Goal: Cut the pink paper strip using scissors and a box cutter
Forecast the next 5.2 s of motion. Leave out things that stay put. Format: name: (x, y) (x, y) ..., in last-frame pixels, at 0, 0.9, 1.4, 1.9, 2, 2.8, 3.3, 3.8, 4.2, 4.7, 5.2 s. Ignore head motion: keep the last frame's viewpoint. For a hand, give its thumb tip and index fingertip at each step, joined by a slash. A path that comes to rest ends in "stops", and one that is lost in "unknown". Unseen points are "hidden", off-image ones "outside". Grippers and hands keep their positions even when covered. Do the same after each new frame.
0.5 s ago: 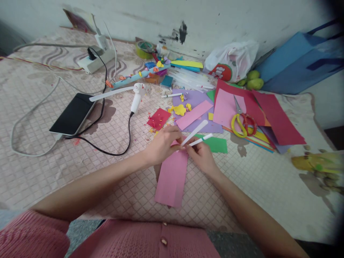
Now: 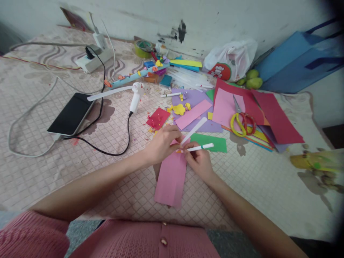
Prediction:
white marker with green band: (199, 148) (188, 168) (187, 169) (205, 157) (211, 148) (184, 122) (180, 124) (178, 125) (179, 125) (182, 126) (187, 128)
translucent hot glue stick: (193, 131) (196, 132) (197, 131) (194, 131) (196, 131) (195, 138) stops
right hand: (184, 151)/(184, 153) (181, 161)/(174, 159) (180, 161)/(175, 159) (189, 154)/(187, 153) (195, 146)/(194, 147) (176, 137)/(178, 138) (178, 140)/(178, 142) (178, 142)/(178, 144) (179, 141)/(177, 143) (179, 141)/(177, 142) (180, 139)/(180, 142)

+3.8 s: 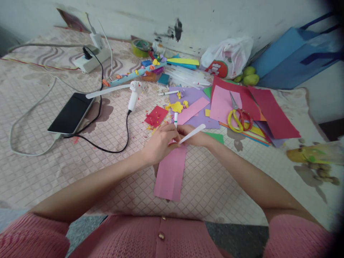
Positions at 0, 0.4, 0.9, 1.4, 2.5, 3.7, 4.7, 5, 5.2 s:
white marker with green band: (176, 122) (177, 122) (180, 123) (184, 125) (183, 125) (186, 164) (184, 166) (191, 167) (205, 161)
translucent hot glue stick: (192, 134) (192, 133) (192, 131) (192, 131) (192, 132) (194, 125) stops
right hand: (176, 139)/(176, 140) (177, 138)/(175, 140) (177, 137)/(175, 139) (178, 136)/(178, 138) (176, 138)/(176, 140) (180, 158)/(173, 154) (179, 159)/(172, 156) (181, 158)/(176, 156) (189, 155)/(187, 152)

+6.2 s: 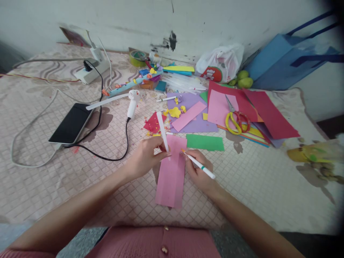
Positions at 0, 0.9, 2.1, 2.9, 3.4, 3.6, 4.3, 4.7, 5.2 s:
white marker with green band: (200, 166) (199, 165) (205, 158) (203, 157) (203, 157) (203, 156) (203, 157) (203, 157) (201, 154)
translucent hot glue stick: (163, 133) (182, 144) (188, 147) (176, 145) (173, 139) (176, 142) (181, 145) (182, 147) (186, 146)
left hand: (170, 153)/(169, 151) (177, 157)/(177, 158) (178, 158)/(177, 160) (176, 158)/(176, 159) (176, 157)/(175, 157) (176, 158)/(175, 158) (176, 158)/(176, 158) stops

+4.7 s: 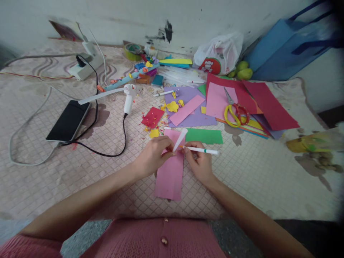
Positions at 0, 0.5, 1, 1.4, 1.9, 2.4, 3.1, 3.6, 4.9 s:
white marker with green band: (201, 150) (199, 147) (193, 143) (191, 142) (194, 148) (191, 157) (202, 155) (199, 148) (188, 169)
translucent hot glue stick: (180, 140) (183, 140) (185, 141) (184, 138) (183, 135) (186, 134) (185, 131) (185, 131) (187, 129)
right hand: (186, 149)/(184, 148) (183, 151)/(183, 153) (180, 150)/(179, 152) (178, 150)/(178, 151) (180, 154)/(179, 155) (179, 160)/(176, 159) (185, 157)/(184, 157) (184, 153)/(182, 153) (177, 165)/(173, 163)

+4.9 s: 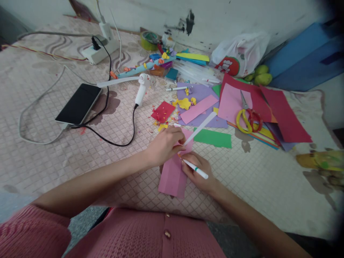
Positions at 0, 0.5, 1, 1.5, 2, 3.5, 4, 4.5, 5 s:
white marker with green band: (195, 168) (199, 160) (214, 136) (186, 124) (181, 128) (185, 129) (191, 131) (204, 141) (199, 145)
translucent hot glue stick: (200, 128) (200, 129) (196, 134) (194, 136) (192, 138) (192, 139) (186, 136) (171, 146) (163, 160)
left hand: (186, 147)/(181, 147) (185, 146)/(182, 147) (186, 150)/(183, 149) (184, 149)/(184, 148) (183, 148)/(183, 149) (183, 149)/(183, 149) (182, 147)/(181, 149) (182, 152)/(182, 152) (179, 154)/(181, 155)
right hand: (183, 163)/(179, 160) (186, 159)/(183, 157) (196, 140)/(195, 140) (179, 138)/(181, 140) (176, 143)/(179, 147) (179, 144)/(183, 144) (184, 144)/(183, 146) (190, 147)/(188, 148) (187, 150)/(185, 150)

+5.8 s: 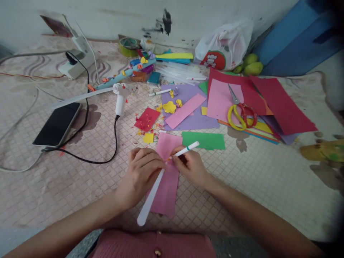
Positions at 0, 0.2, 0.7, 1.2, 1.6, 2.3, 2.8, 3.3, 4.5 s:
white marker with green band: (185, 150) (184, 150) (182, 146) (184, 148) (195, 171) (178, 187) (175, 188) (176, 189) (190, 185)
translucent hot glue stick: (151, 197) (167, 182) (164, 153) (167, 147) (179, 144) (187, 141) (188, 140) (187, 140) (156, 148)
left hand: (163, 167)/(168, 169) (166, 164)/(170, 166) (173, 160)/(168, 160) (170, 158)/(168, 159) (171, 158)/(169, 158) (171, 157)/(167, 159) (171, 158)/(167, 159) (172, 159)/(167, 159) (164, 171)/(161, 170)
right hand: (174, 158)/(171, 158) (173, 158)/(171, 159) (171, 157)/(169, 158) (173, 159)/(171, 159) (179, 171)/(176, 169) (170, 178)/(163, 173) (169, 177)/(163, 172) (169, 177)/(164, 174) (177, 178)/(172, 173)

